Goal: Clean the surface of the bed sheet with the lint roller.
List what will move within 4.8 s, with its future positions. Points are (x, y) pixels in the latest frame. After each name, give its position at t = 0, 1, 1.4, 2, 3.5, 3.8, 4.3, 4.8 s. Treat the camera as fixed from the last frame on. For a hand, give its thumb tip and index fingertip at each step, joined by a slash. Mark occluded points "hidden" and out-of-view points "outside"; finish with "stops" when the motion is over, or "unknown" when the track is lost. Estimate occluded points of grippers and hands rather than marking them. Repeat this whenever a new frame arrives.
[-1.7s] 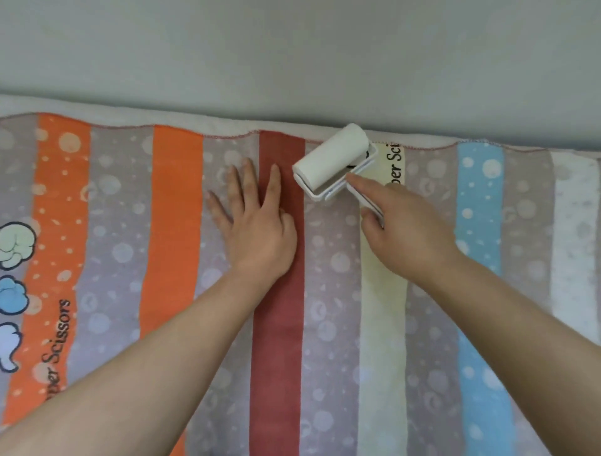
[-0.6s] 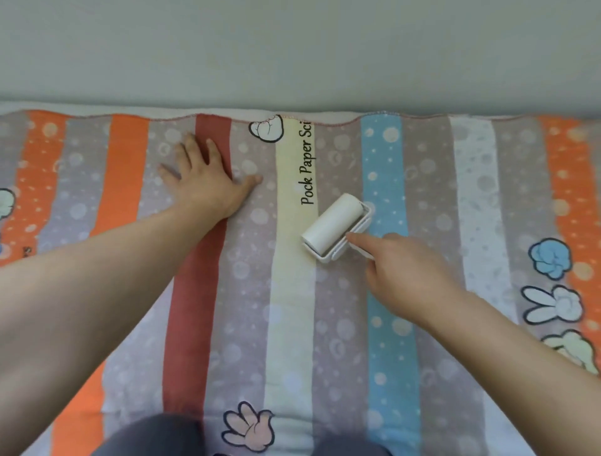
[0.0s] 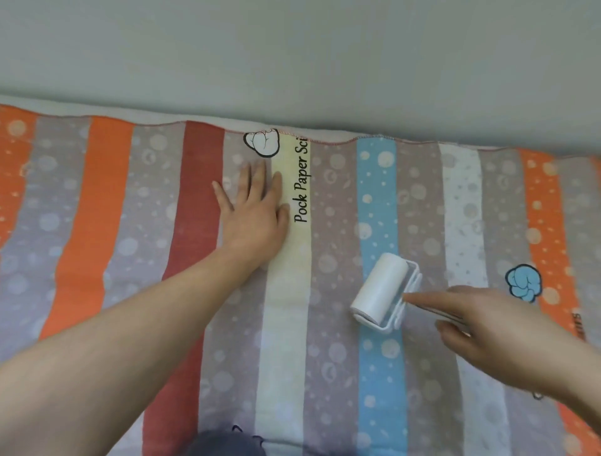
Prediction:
white lint roller: (387, 293) (333, 192) (389, 250) (477, 317) (519, 305) (570, 299) (407, 170) (467, 234)
left hand: (282, 202)/(275, 170) (274, 197)/(272, 164) (301, 199)/(275, 167) (323, 212)/(321, 184) (376, 221)/(327, 168) (383, 217)/(369, 177) (358, 193)/(353, 166) (400, 209)/(355, 163)
right hand: (435, 313)/(396, 281) (362, 221)/(343, 192) (422, 282)/(398, 249) (530, 351)/(493, 322) (559, 335)/(527, 299) outside/(595, 297) (438, 205)/(416, 174) (503, 263)/(475, 232)

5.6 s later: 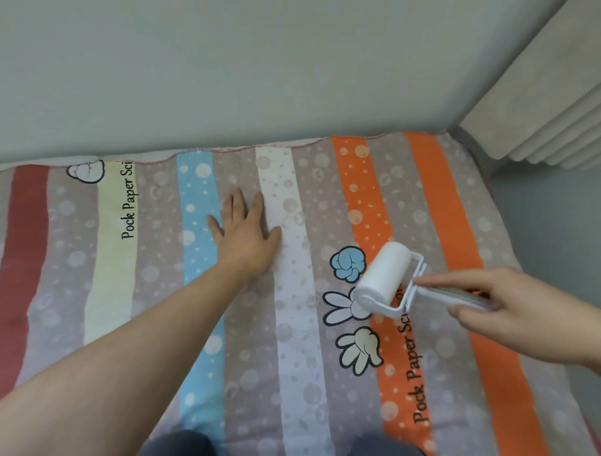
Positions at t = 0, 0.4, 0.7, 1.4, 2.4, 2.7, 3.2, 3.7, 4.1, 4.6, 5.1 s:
white lint roller: (391, 280) (273, 169) (289, 184) (429, 269) (370, 177) (410, 207) (494, 265) (504, 201) (379, 155) (488, 219) (523, 180)
left hand: (274, 223)/(254, 190) (217, 187)/(225, 176) (240, 188)/(248, 174) (289, 208)/(250, 176) (335, 204)/(300, 161) (353, 207)/(298, 162) (350, 211)/(331, 178) (371, 208)/(347, 171) (349, 209)/(321, 169) (390, 185)/(332, 163) (411, 191)/(396, 165)
right hand: (451, 307)/(412, 286) (305, 191)/(281, 167) (324, 206)/(299, 182) (469, 293)/(436, 265) (403, 201)/(382, 182) (452, 232)/(423, 209) (545, 295)/(507, 265) (549, 229)/(516, 203) (408, 178)/(384, 154) (532, 233)/(499, 215) (570, 199)/(541, 178)

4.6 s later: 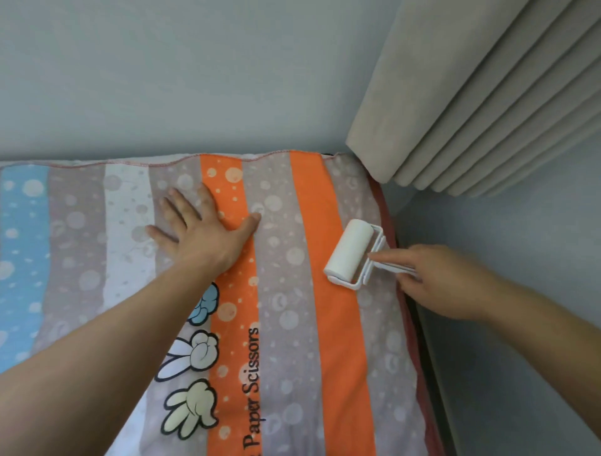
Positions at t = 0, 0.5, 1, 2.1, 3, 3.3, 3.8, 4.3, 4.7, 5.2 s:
white lint roller: (355, 255) (380, 215) (347, 197) (304, 243) (432, 353) (341, 274) (329, 318) (430, 431) (263, 297) (285, 338)
left hand: (256, 212)/(197, 183) (280, 219)/(269, 188) (303, 218)/(274, 183) (277, 325)/(249, 270) (286, 319)/(251, 272) (284, 317)/(252, 273) (226, 346)/(213, 302) (234, 362)/(202, 307) (220, 383)/(161, 324) (221, 384)/(167, 321)
right hand: (397, 273)/(366, 251) (426, 240)/(396, 214) (383, 218)/(359, 195) (337, 278)/(313, 246) (501, 393)/(451, 352) (375, 312)/(351, 272) (369, 358)/(336, 317) outside/(447, 430) (299, 341)/(277, 296) (319, 381)/(293, 336)

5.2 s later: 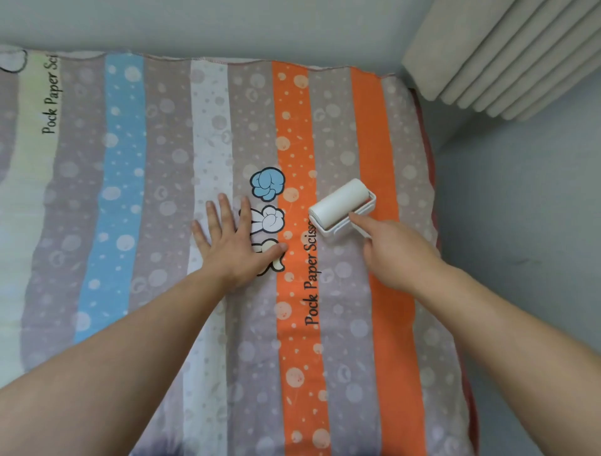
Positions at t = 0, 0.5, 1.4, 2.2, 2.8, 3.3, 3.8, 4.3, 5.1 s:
white lint roller: (343, 208) (415, 283) (297, 221) (300, 219) (239, 203) (293, 285) (249, 205) (193, 180) (281, 284)
left hand: (287, 242)/(243, 195) (268, 240)/(242, 200) (241, 247)/(221, 208) (200, 241)/(175, 205) (181, 238)/(162, 202) (191, 246)/(166, 207) (179, 245)/(155, 215) (179, 244)/(156, 215) (152, 255)/(129, 219)
right hand: (368, 239)/(348, 208) (461, 304)/(420, 277) (322, 251)/(302, 221) (341, 246)/(312, 217) (260, 230)/(249, 203) (322, 317)/(300, 284) (285, 238)/(260, 204) (220, 219)/(202, 181) (323, 305)/(291, 281)

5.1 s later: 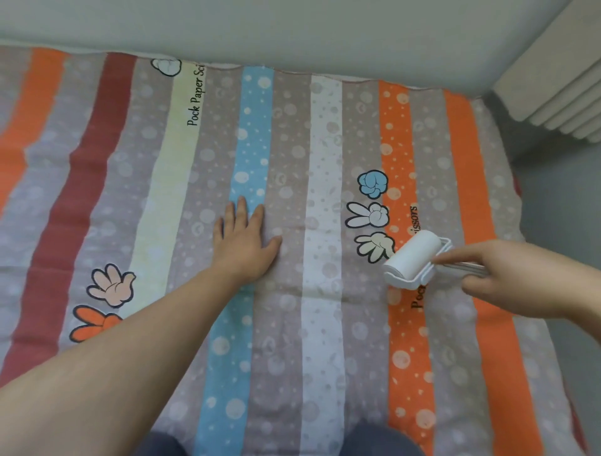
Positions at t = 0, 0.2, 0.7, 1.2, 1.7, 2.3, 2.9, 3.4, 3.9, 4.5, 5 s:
white lint roller: (417, 260) (366, 206) (281, 160) (333, 229) (357, 238) (244, 154) (292, 225) (306, 211) (212, 141) (251, 213) (277, 236)
left hand: (277, 233)/(257, 201) (268, 222)/(245, 193) (248, 220)/(230, 185) (262, 218)/(231, 186) (244, 212)/(223, 181) (211, 207)/(190, 172) (221, 209)/(194, 175) (218, 213)/(195, 174) (186, 201)/(175, 173) (194, 205)/(175, 174) (167, 207)/(149, 172)
right hand: (465, 277)/(426, 257) (405, 222)/(376, 202) (301, 191)/(287, 162) (358, 255)/(336, 227) (394, 244)/(367, 241) (261, 179)/(252, 157) (316, 242)/(299, 222) (342, 226)/(309, 212) (226, 171)/(217, 149) (271, 237)/(257, 212) (311, 252)/(285, 236)

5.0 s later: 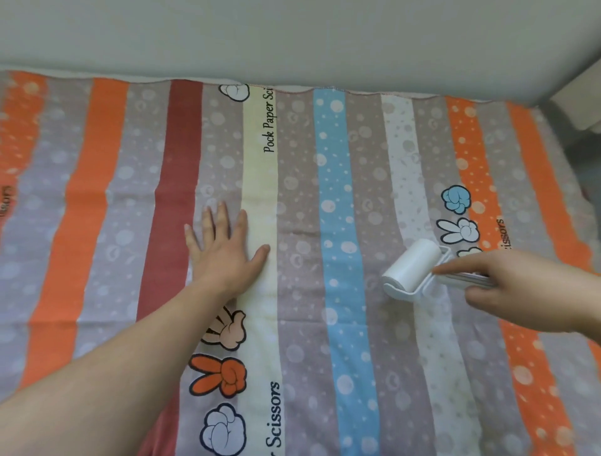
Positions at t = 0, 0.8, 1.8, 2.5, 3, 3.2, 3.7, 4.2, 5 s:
white lint roller: (416, 270) (299, 219) (222, 165) (292, 259) (331, 285) (232, 198) (186, 175) (214, 215) (252, 282)
left hand: (266, 242)/(240, 205) (237, 234)/(225, 199) (199, 229)/(171, 191) (202, 229)/(176, 194) (197, 243)/(176, 205) (188, 233)/(167, 197) (157, 221)/(136, 188) (163, 223)/(140, 189) (147, 248)/(123, 210)
right hand: (467, 287)/(425, 270) (320, 245)/(302, 221) (245, 191)/(233, 165) (317, 281)/(296, 257) (375, 306)/(339, 286) (263, 225)/(240, 197) (202, 207)/(192, 176) (232, 240)/(220, 213) (287, 297)/(262, 276)

